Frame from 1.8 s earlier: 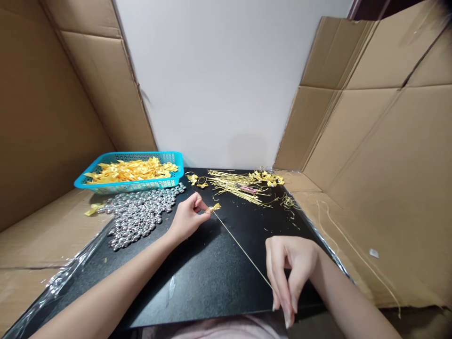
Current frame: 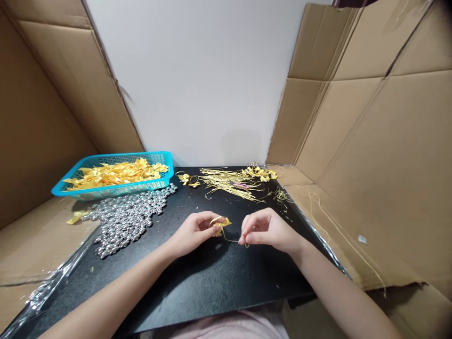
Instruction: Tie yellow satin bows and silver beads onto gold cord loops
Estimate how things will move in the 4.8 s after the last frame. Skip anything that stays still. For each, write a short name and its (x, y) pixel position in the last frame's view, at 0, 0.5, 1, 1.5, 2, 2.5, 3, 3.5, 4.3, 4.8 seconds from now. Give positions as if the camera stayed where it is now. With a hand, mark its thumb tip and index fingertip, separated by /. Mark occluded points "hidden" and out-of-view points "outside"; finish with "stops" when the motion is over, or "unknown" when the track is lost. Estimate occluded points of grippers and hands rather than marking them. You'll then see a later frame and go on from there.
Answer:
gold cord: (232, 240) (228, 252) (228, 247) (227, 247) (228, 248) (229, 248) (228, 248) (229, 248) (229, 247) (226, 244)
left hand: (223, 228)/(227, 225) (222, 220)/(221, 218) (226, 226)/(223, 223) (228, 227)/(221, 224) (229, 230)/(220, 230) (221, 217)/(225, 222) (231, 229)/(223, 228) (231, 230)/(222, 226) (229, 229)/(227, 228) (227, 227)/(224, 227)
right hand: (246, 244)/(245, 238) (223, 237)/(225, 232) (224, 223)/(224, 220) (223, 227)/(225, 222) (223, 228)/(233, 213) (225, 225)/(231, 213) (226, 225)/(228, 214) (224, 225)/(227, 221) (227, 225)/(228, 218) (231, 231)/(232, 240)

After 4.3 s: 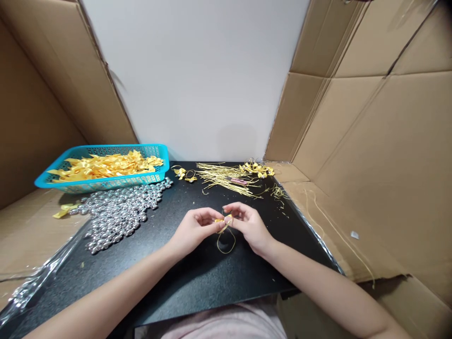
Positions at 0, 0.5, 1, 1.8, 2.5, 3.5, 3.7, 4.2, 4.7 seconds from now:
yellow satin bow: (223, 220) (225, 217) (224, 215) (222, 223) (219, 215) (209, 203) (208, 201) (218, 211) (221, 216)
gold cord: (226, 242) (224, 239) (221, 239) (225, 233) (223, 226) (218, 215) (211, 208) (209, 234) (214, 236)
left hand: (227, 224)/(224, 223) (224, 222)/(221, 222) (223, 220)/(220, 221) (219, 227)/(218, 231) (216, 220)/(215, 223) (209, 206)/(208, 202) (207, 205)/(205, 203) (213, 217)/(215, 218) (216, 224)/(219, 226)
right hand: (225, 220)/(226, 213) (228, 226)/(229, 235) (223, 229)/(223, 231) (230, 221)/(235, 225) (231, 234)/(235, 240) (233, 228)/(236, 234) (244, 208)/(238, 206) (219, 222)/(219, 224) (219, 225)/(222, 231)

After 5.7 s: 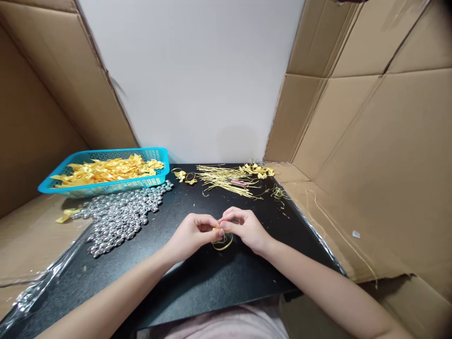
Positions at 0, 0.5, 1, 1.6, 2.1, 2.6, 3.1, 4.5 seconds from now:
yellow satin bow: (218, 229) (220, 232) (218, 230) (223, 231) (227, 234) (226, 229) (223, 224) (222, 217)
left hand: (226, 234)/(224, 235) (223, 234)/(225, 233) (228, 235)/(223, 233) (228, 234)/(222, 235) (229, 238)/(223, 239) (229, 236)/(224, 233) (225, 230)/(223, 226) (222, 222)/(219, 224)
right hand: (219, 226)/(219, 227) (220, 225)/(223, 227) (220, 228)/(220, 228) (222, 223)/(222, 222) (235, 202)/(236, 204) (234, 206)/(235, 208) (234, 221)/(233, 223) (217, 230)/(223, 230)

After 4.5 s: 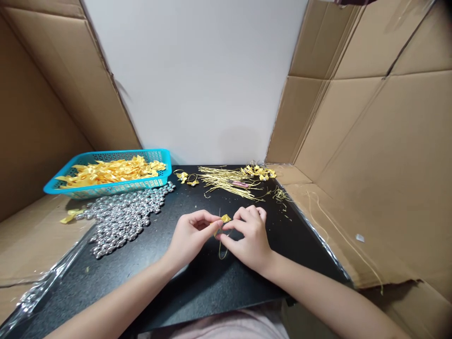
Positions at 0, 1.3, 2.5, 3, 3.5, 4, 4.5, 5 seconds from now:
yellow satin bow: (225, 218) (218, 215) (221, 220) (213, 208) (213, 208) (218, 214) (216, 211) (223, 218)
gold cord: (222, 243) (222, 227) (223, 230) (219, 221) (218, 220) (226, 231) (221, 228) (225, 243)
left hand: (224, 224)/(221, 226) (217, 219)/(214, 223) (219, 224)/(219, 230) (212, 210)/(209, 214) (213, 212)/(214, 210) (215, 221)/(218, 222) (212, 217)/(214, 218) (215, 226)/(221, 225)
right hand: (219, 232)/(225, 232) (230, 231)/(237, 225) (230, 229)/(232, 240) (226, 237)/(226, 243) (236, 231)/(228, 229) (230, 220)/(228, 217) (228, 244)/(220, 237) (223, 227)/(218, 236)

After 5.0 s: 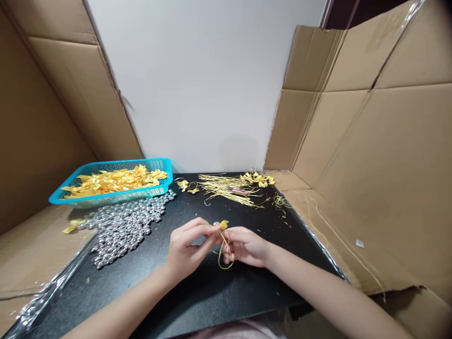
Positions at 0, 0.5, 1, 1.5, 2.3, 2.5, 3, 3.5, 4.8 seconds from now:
yellow satin bow: (223, 225) (227, 230) (223, 225) (223, 241) (225, 243) (226, 242) (230, 238) (224, 236) (235, 252)
gold cord: (225, 250) (224, 257) (219, 239) (226, 255) (227, 251) (227, 253) (225, 250) (226, 246) (241, 232)
left hand: (215, 233)/(221, 232) (218, 239)/(225, 239) (218, 231)/(220, 232) (231, 242)/(226, 251) (230, 241)/(229, 244) (231, 243)/(230, 245) (230, 239)/(227, 243) (227, 237)/(229, 238) (237, 255)/(228, 253)
right hand: (223, 234)/(218, 244) (229, 248)/(220, 253) (221, 253)/(226, 255) (222, 239)/(219, 237) (226, 232)/(226, 238) (226, 233)/(226, 239) (226, 229)/(225, 230) (227, 229)/(228, 234) (257, 195)/(259, 200)

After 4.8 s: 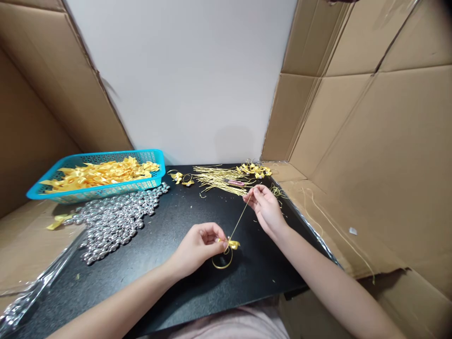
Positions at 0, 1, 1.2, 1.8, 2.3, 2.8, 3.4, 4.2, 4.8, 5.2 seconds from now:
yellow satin bow: (231, 244) (234, 255) (234, 254) (232, 250) (231, 251) (235, 209) (237, 223) (241, 234) (240, 233) (240, 230)
gold cord: (237, 224) (245, 228) (245, 227) (244, 226) (240, 225) (237, 183) (241, 187) (245, 194) (246, 193) (252, 189)
left hand: (233, 247)/(224, 245) (237, 256)/(224, 249) (237, 256)/(223, 248) (235, 250)/(234, 244) (234, 252)/(231, 256) (236, 211)/(236, 212) (241, 228)/(239, 229) (246, 238)/(239, 242) (246, 246)/(245, 237) (247, 242)/(247, 236)
right hand: (254, 187)/(256, 191) (268, 179)/(272, 184) (269, 178)/(273, 183) (269, 178)/(272, 184) (251, 175)/(256, 180) (246, 128)/(250, 127) (255, 120)/(258, 119) (259, 119)/(263, 116) (256, 119)/(260, 120) (269, 109)/(271, 108)

